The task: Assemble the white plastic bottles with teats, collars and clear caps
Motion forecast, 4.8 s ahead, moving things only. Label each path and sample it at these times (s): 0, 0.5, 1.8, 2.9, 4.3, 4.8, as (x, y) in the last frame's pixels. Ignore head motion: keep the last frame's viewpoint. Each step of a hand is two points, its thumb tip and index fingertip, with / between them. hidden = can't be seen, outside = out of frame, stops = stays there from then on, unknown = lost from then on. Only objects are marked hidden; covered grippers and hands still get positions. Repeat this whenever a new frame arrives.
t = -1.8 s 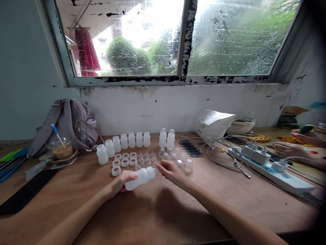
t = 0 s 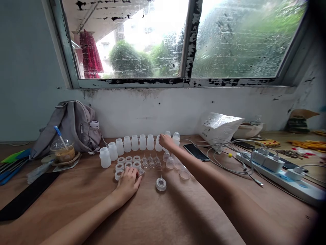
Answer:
white screw collar: (161, 185) (161, 185) (154, 181) (139, 182) (130, 174) hidden
clear silicone teat: (161, 180) (161, 180) (155, 177) (159, 176) (156, 171) (155, 171)
white plastic bottle: (168, 138) (168, 138) (168, 138) (168, 138) (168, 138) (169, 145)
left hand: (141, 177)/(139, 177) (140, 169)/(140, 171) (149, 184)/(154, 173) (142, 187)/(138, 184) (135, 173)/(136, 169) (135, 173)/(139, 167)
right hand: (160, 139)/(161, 140) (159, 142)/(158, 140) (158, 180)/(158, 178) (165, 178)/(162, 174) (164, 176)/(157, 175) (168, 135)/(167, 131)

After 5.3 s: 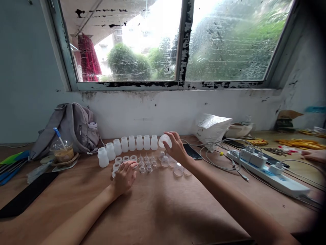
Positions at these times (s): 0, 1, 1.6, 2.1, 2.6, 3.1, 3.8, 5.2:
white plastic bottle: (164, 142) (148, 181) (146, 191) (148, 190) (137, 180) (138, 180) (169, 178) (158, 174)
clear dome cap: hidden (161, 174) (164, 183) (166, 179) (187, 149) (169, 170) hidden (172, 171)
white screw collar: hidden (158, 176) (160, 185) (162, 182) (147, 171) (148, 170) (177, 167) (169, 159)
clear silicone teat: hidden hidden hidden hidden (152, 168) (152, 167) hidden (173, 155)
left hand: (134, 173)/(139, 165) (152, 187)/(153, 179) (148, 189)/(152, 196) (150, 188)/(154, 192) (137, 176)/(140, 183) (140, 176)/(144, 179) (174, 182)/(172, 177) (154, 166)/(164, 173)
right hand: (164, 142)/(163, 134) (159, 169)/(160, 176) (162, 174)/(166, 186) (164, 169)/(167, 182) (190, 142)/(188, 148) (165, 169)/(168, 164) (174, 157)/(179, 165) (177, 150)/(175, 153)

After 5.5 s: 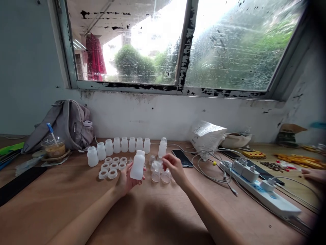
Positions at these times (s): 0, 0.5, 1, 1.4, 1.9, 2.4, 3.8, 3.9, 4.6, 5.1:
white plastic bottle: (138, 166) (135, 163) (144, 169) (144, 170) (145, 170) (152, 159) (154, 147) stops
white screw collar: (157, 167) (148, 187) (148, 187) (148, 187) (148, 187) (147, 187) (138, 190) stops
clear silicone teat: (160, 163) (148, 183) (148, 183) (148, 183) (148, 183) (147, 183) (138, 187) stops
left hand: (134, 161)/(144, 164) (135, 162)/(138, 161) (147, 175)/(145, 164) (148, 175)/(146, 165) (148, 176)/(146, 165) (150, 183)/(144, 165) (139, 195)/(141, 186) stops
right hand: (162, 160)/(162, 162) (150, 173)/(148, 168) (154, 167)/(152, 163) (153, 166)/(151, 163) (153, 165)/(151, 163) (163, 156)/(162, 155) (155, 142)/(154, 140) (155, 141)/(154, 138) (138, 189)/(139, 183) (138, 190)/(139, 187)

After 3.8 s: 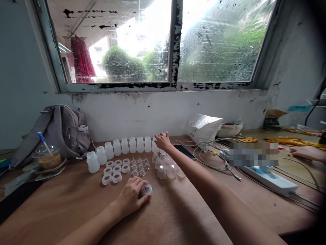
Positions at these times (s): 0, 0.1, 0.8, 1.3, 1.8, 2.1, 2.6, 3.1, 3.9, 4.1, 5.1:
white screw collar: (147, 191) (147, 191) (146, 191) (146, 191) hidden hidden hidden (144, 192) (130, 176) (127, 177) (126, 176)
clear silicone teat: (147, 188) (147, 188) (147, 187) (146, 188) hidden hidden hidden (147, 189) (149, 181) (149, 182) (152, 181)
left hand: (149, 196)/(150, 187) (149, 196)/(149, 186) (147, 195)/(148, 186) (148, 196)/(149, 189) (148, 198)/(150, 192) (148, 198)/(150, 193) (148, 199)/(150, 193) (148, 196)/(148, 187) (132, 179)/(131, 172) (129, 179)/(126, 174) (129, 179)/(128, 170)
right hand: (156, 140)/(155, 138) (156, 139)/(154, 136) (146, 190)/(146, 184) (147, 191)/(147, 188) (147, 192)/(149, 191) (147, 192)/(149, 191) (147, 194)/(150, 193) (148, 193)/(150, 190) (152, 181)/(151, 179) (152, 179)/(151, 179) (154, 172)/(153, 173)

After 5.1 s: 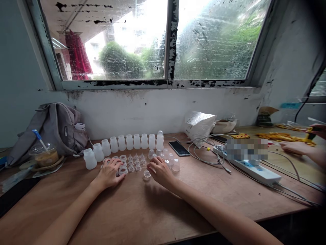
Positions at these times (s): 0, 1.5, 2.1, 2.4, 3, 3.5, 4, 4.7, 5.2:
clear silicone teat: (147, 175) (144, 167) stops
white plastic bottle: (160, 143) (160, 143) (160, 143) (159, 143) (153, 140) (136, 179) (137, 183) (137, 184) (137, 179)
clear dome cap: (160, 133) (160, 133) (160, 133) (159, 135) (165, 133) (144, 176) (144, 179) (147, 182) (148, 174)
white screw collar: (160, 137) (160, 137) (160, 137) (160, 136) (161, 134) (140, 178) (141, 181) (142, 182) (142, 176)
left hand: (125, 173)/(124, 166) (126, 174)/(125, 163) (126, 173)/(125, 163) (126, 172)/(125, 163) (130, 171)/(131, 160) (141, 184)/(139, 171) (142, 187)/(140, 175) (142, 191)/(143, 181) (140, 182)/(141, 170)
right hand: (149, 167)/(149, 168) (145, 161)/(146, 163) (146, 150)/(145, 146) (157, 137)/(158, 131) (160, 137)/(164, 129) (139, 186)/(139, 173) (141, 190)/(140, 178) (144, 190)/(143, 180) (146, 177)/(144, 166)

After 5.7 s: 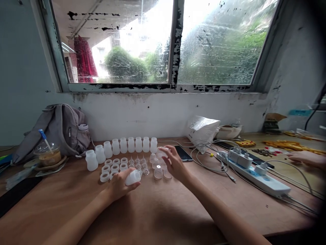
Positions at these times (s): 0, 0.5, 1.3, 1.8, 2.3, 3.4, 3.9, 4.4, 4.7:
white plastic bottle: (131, 179) (129, 175) (130, 176) (130, 176) (131, 177) (137, 185) (131, 200) (129, 198) (129, 197)
clear dome cap: (161, 154) (174, 158) stops
white screw collar: (135, 176) (134, 172) (135, 172) (136, 173) (136, 171) (144, 182) (143, 185) (143, 183) (143, 182)
clear silicone teat: (139, 174) (136, 169) (138, 170) (139, 171) (140, 169) (148, 180) (147, 180) (148, 178) (148, 176)
left hand: (139, 182)/(137, 173) (137, 179)/(134, 170) (137, 181)/(135, 171) (137, 181)/(135, 171) (136, 184)/(134, 171) (141, 193)/(138, 181) (142, 199)/(145, 190) (139, 192)/(144, 191) (138, 191)/(143, 191)
right hand: (165, 157)/(159, 150) (180, 157)/(177, 155) (177, 162)/(174, 153) (179, 155)/(176, 150) (175, 151)/(173, 148) (142, 188)/(142, 180) (147, 186)/(144, 179) (148, 176)/(151, 178) (150, 174)/(150, 173)

